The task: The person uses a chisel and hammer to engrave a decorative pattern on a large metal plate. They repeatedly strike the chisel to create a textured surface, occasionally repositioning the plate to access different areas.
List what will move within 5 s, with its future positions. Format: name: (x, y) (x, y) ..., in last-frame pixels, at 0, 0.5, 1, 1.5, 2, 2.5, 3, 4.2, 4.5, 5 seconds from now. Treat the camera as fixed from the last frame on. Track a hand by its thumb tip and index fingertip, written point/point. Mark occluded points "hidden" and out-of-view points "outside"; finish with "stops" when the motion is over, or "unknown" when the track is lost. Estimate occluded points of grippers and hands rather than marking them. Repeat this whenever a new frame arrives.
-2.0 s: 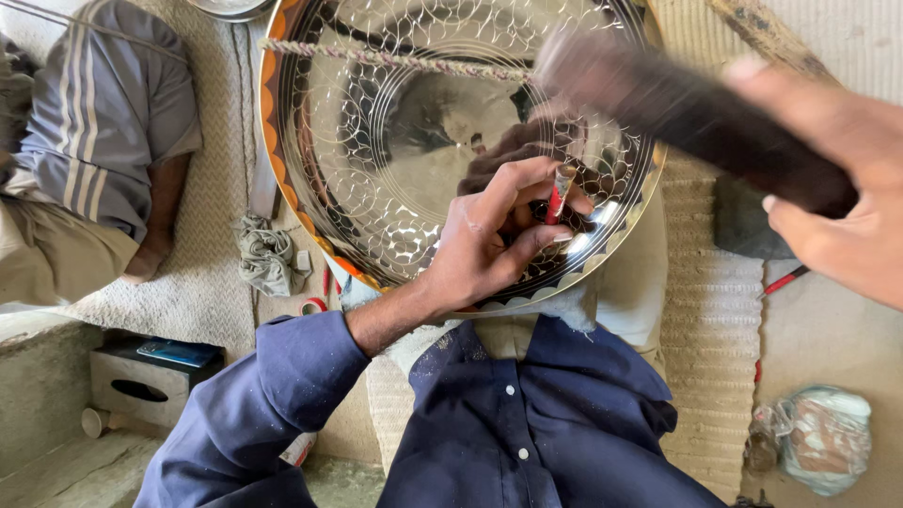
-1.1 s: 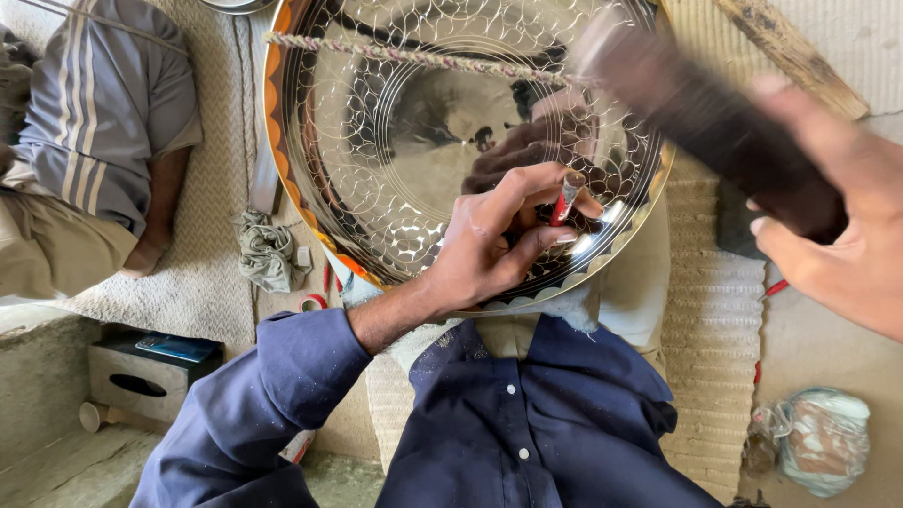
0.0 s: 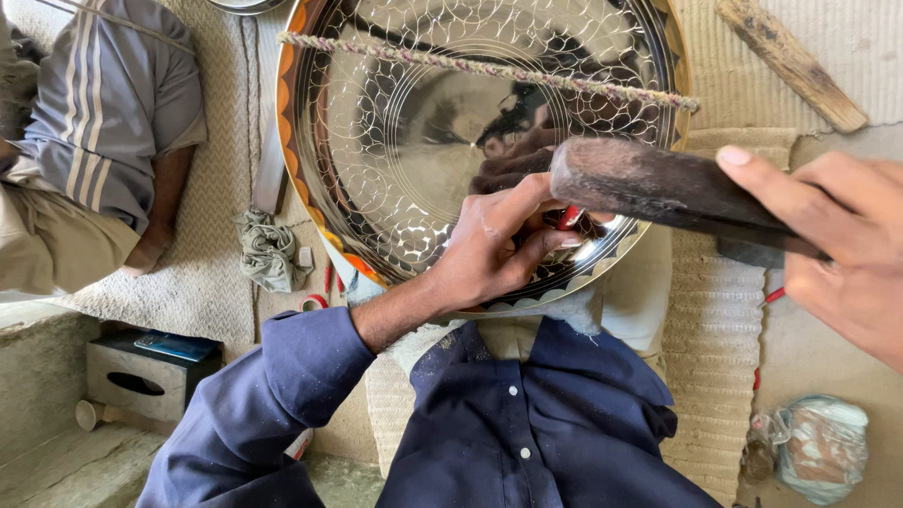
dark wooden mallet: (684, 193) (735, 162) (688, 177) (694, 166) (718, 133) (739, 118) (788, 100) (727, 153) (688, 200) (788, 271)
right hand: (796, 232)/(782, 149) (772, 219)/(778, 138) (780, 225)/(748, 130) (776, 222)/(745, 111) (761, 224)/(762, 111) (770, 216)/(767, 116) (774, 206)/(775, 84) (788, 237)/(759, 139) (781, 238)/(753, 174) (658, 292)/(737, 253)

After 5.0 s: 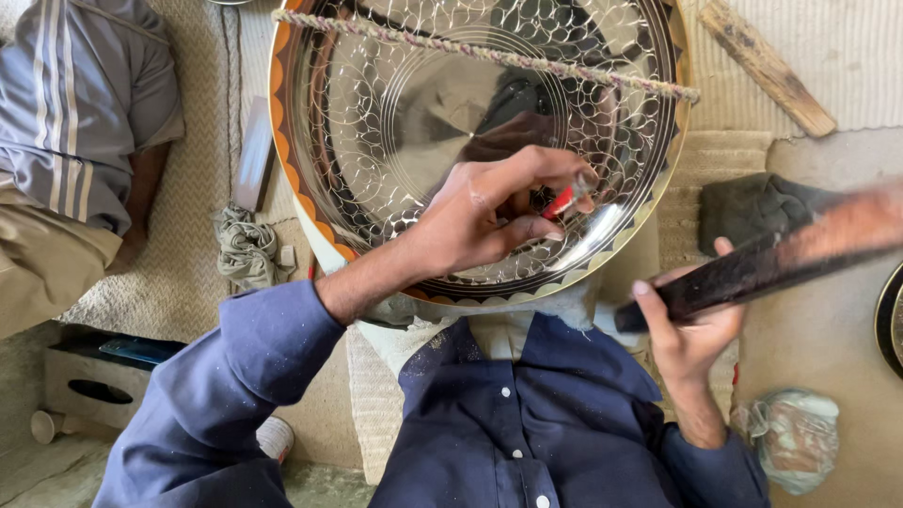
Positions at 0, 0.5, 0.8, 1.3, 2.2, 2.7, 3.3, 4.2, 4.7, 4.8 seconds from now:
dark wooden mallet: (769, 262) (845, 337) (858, 312) (760, 176) (703, 169) (749, 172) (856, 241) (712, 124) (712, 122) (846, 120)
left hand: (557, 237)/(581, 161) (563, 240)/(599, 181) (552, 240)/(579, 182) (564, 238)/(597, 173) (564, 231)/(599, 170) (564, 233)/(597, 176) (568, 233)/(592, 164) stops
right hand: (644, 285)/(721, 246) (808, 320)/(862, 298) (796, 296)/(824, 275) (741, 244)/(813, 154) (750, 230)/(766, 140) (767, 235)/(827, 128) (795, 235)/(828, 241) (726, 216)/(764, 135) (741, 212)/(780, 144) (735, 206)/(766, 184)

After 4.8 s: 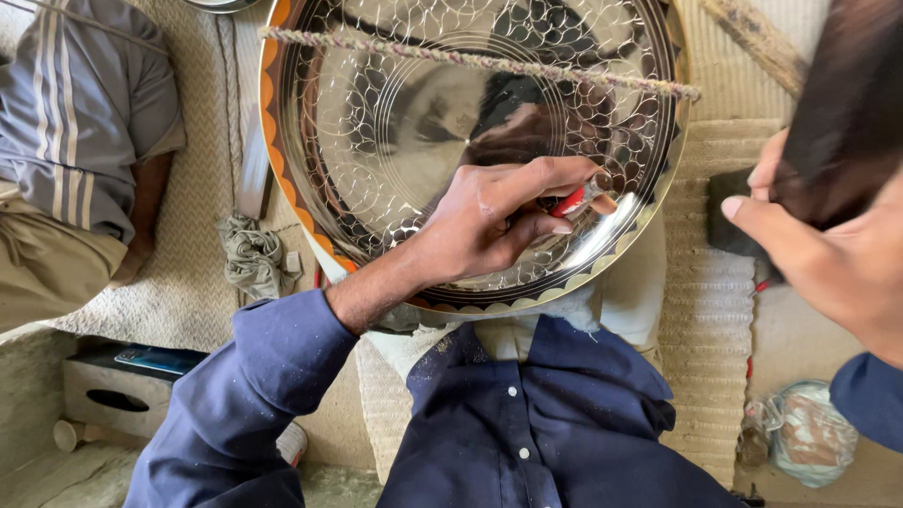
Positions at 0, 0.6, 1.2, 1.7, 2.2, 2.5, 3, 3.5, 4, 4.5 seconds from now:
small red chisel: (577, 199) (572, 204) (570, 198) (573, 195) (559, 173) (562, 185) (571, 185) (567, 190) (577, 183) (569, 195)
dark wooden mallet: (847, 113) (683, 160) (859, 199) (734, 115) (768, 220) (793, 169) (834, 266) (662, 155) (683, 135) (662, 158)
left hand: (567, 235)/(587, 168) (562, 232)/(589, 168) (564, 234)/(585, 168) (564, 228)/(579, 168) (559, 210)/(559, 139) (560, 224)/(567, 157) (565, 220)/(576, 154) (569, 220)/(587, 165) (570, 219)/(587, 155) (573, 226)/(591, 176)
right hand: (736, 204)/(767, 181) (746, 228)/(765, 148) (757, 217)/(789, 207) (748, 204)/(767, 99) (648, 244)/(691, 228) (690, 258)/(756, 208) (841, 224)/(836, 243) (766, 205)/(732, 113) (763, 208)/(761, 129) (768, 205)/(735, 119)

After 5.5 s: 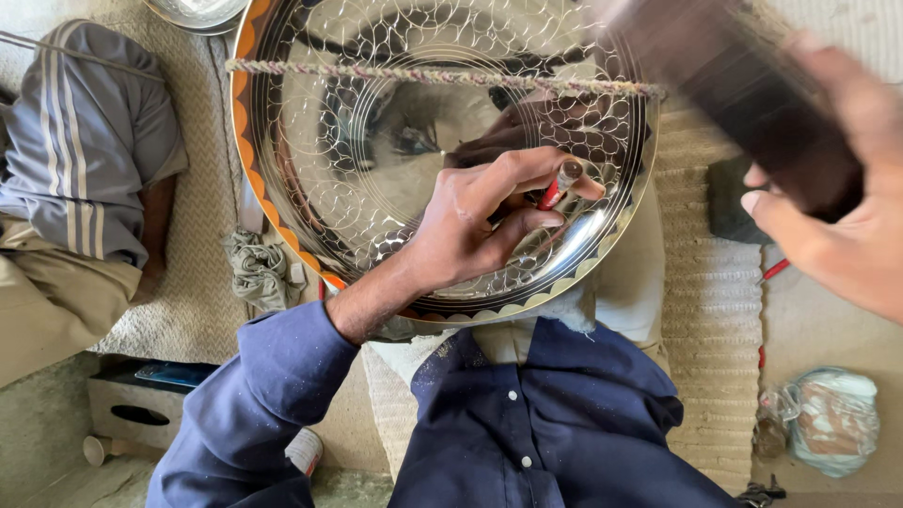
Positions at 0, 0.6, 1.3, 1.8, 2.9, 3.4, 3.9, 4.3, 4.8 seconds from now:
dark wooden mallet: (741, 96) (669, 149) (749, 97) (809, 86) (805, 78) (837, 89) (843, 107) (760, 93) (819, 88)
left hand: (560, 219)/(571, 153) (560, 218)/(572, 163) (559, 227)/(570, 167) (544, 227)/(554, 168) (546, 221)/(557, 156) (549, 219)/(561, 157) (550, 221)/(562, 156) (549, 221)/(565, 158) (551, 227)/(565, 170)
right hand: (767, 185)/(781, 126) (785, 193)/(742, 112) (773, 198)/(787, 83) (803, 188)/(812, 184) (748, 187)/(780, 120) (741, 178)/(757, 147) (745, 181)/(769, 155) (756, 192)/(784, 146) (746, 205)/(788, 89)

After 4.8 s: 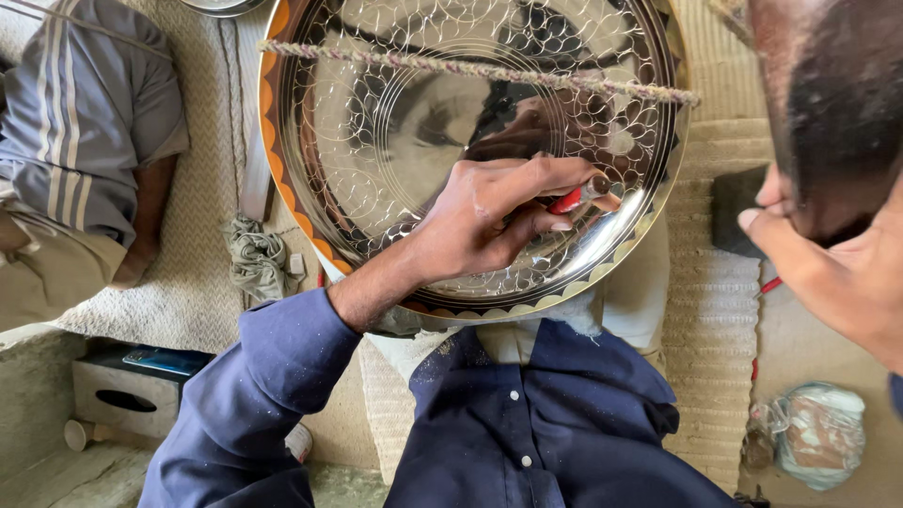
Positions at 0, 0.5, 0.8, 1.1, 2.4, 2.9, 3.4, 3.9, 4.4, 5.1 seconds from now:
small red chisel: (577, 195) (576, 190) (557, 154) (566, 169) (587, 178) (589, 178) (589, 185) stops
dark wooden mallet: (832, 106) (754, 154) (802, 221) (777, 195) (722, 125) (766, 120) (705, 145) (714, 153) (773, 121) (812, 126)
left hand: (564, 227)/(584, 170) (551, 215)/(576, 163) (555, 191)/(565, 120) (563, 205)/(583, 133) (560, 210)/(599, 145) (574, 218)/(598, 143) (568, 221)/(605, 151) (576, 220)/(607, 152) (575, 219)/(600, 147) (568, 220)/(594, 155)
right hand: (754, 216)/(803, 105) (768, 202)/(771, 130) (677, 247)/(755, 212) (657, 266)/(723, 235) (773, 222)/(820, 156) (775, 220)/(814, 151) (779, 198)/(800, 158) (788, 194)/(806, 155) (778, 219)/(809, 150) (764, 215)/(780, 199)

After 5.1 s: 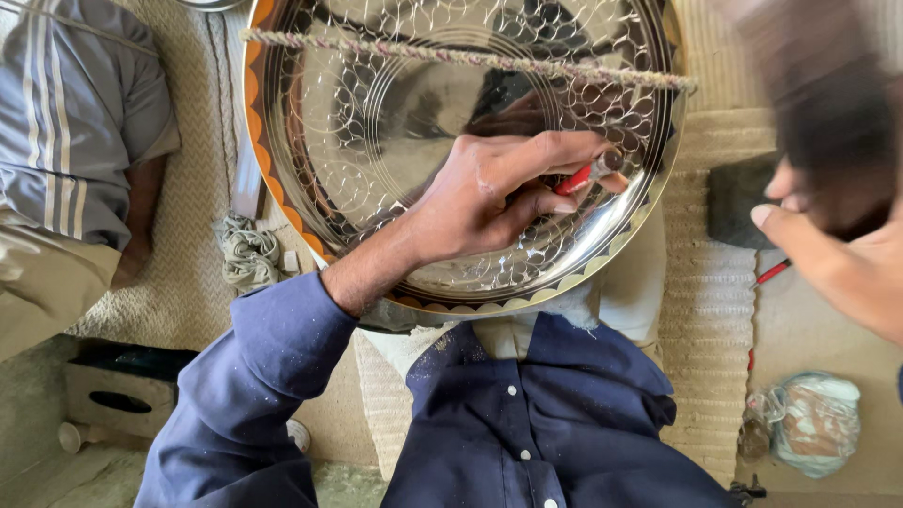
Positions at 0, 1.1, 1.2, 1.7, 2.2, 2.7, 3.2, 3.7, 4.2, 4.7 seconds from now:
small red chisel: (587, 172) (581, 196) (577, 188) (583, 190) (583, 194) (588, 185) (588, 186) (593, 185) (579, 166) (581, 175)
dark wooden mallet: (818, 106) (850, 226) (858, 235) (869, 268) (679, 161) (688, 144) (760, 107) (869, 105) (761, 115) (852, 220)
left hand: (568, 209)/(595, 141) (571, 230)/(587, 169) (570, 230)/(581, 161) (580, 227)/(588, 162) (581, 221)/(592, 164) (578, 222)/(597, 148) (578, 221)/(597, 150) (581, 221)/(601, 149) (575, 204)/(580, 132) (571, 211)/(587, 146)
right hand: (769, 200)/(785, 183) (753, 254)/(778, 255) (774, 249)/(793, 254) (827, 241)/(857, 224) (772, 220)/(764, 120) (780, 213)/(771, 168) (783, 201)/(796, 153) (804, 196)/(797, 154) (781, 196)/(844, 95) (791, 199)/(807, 161)

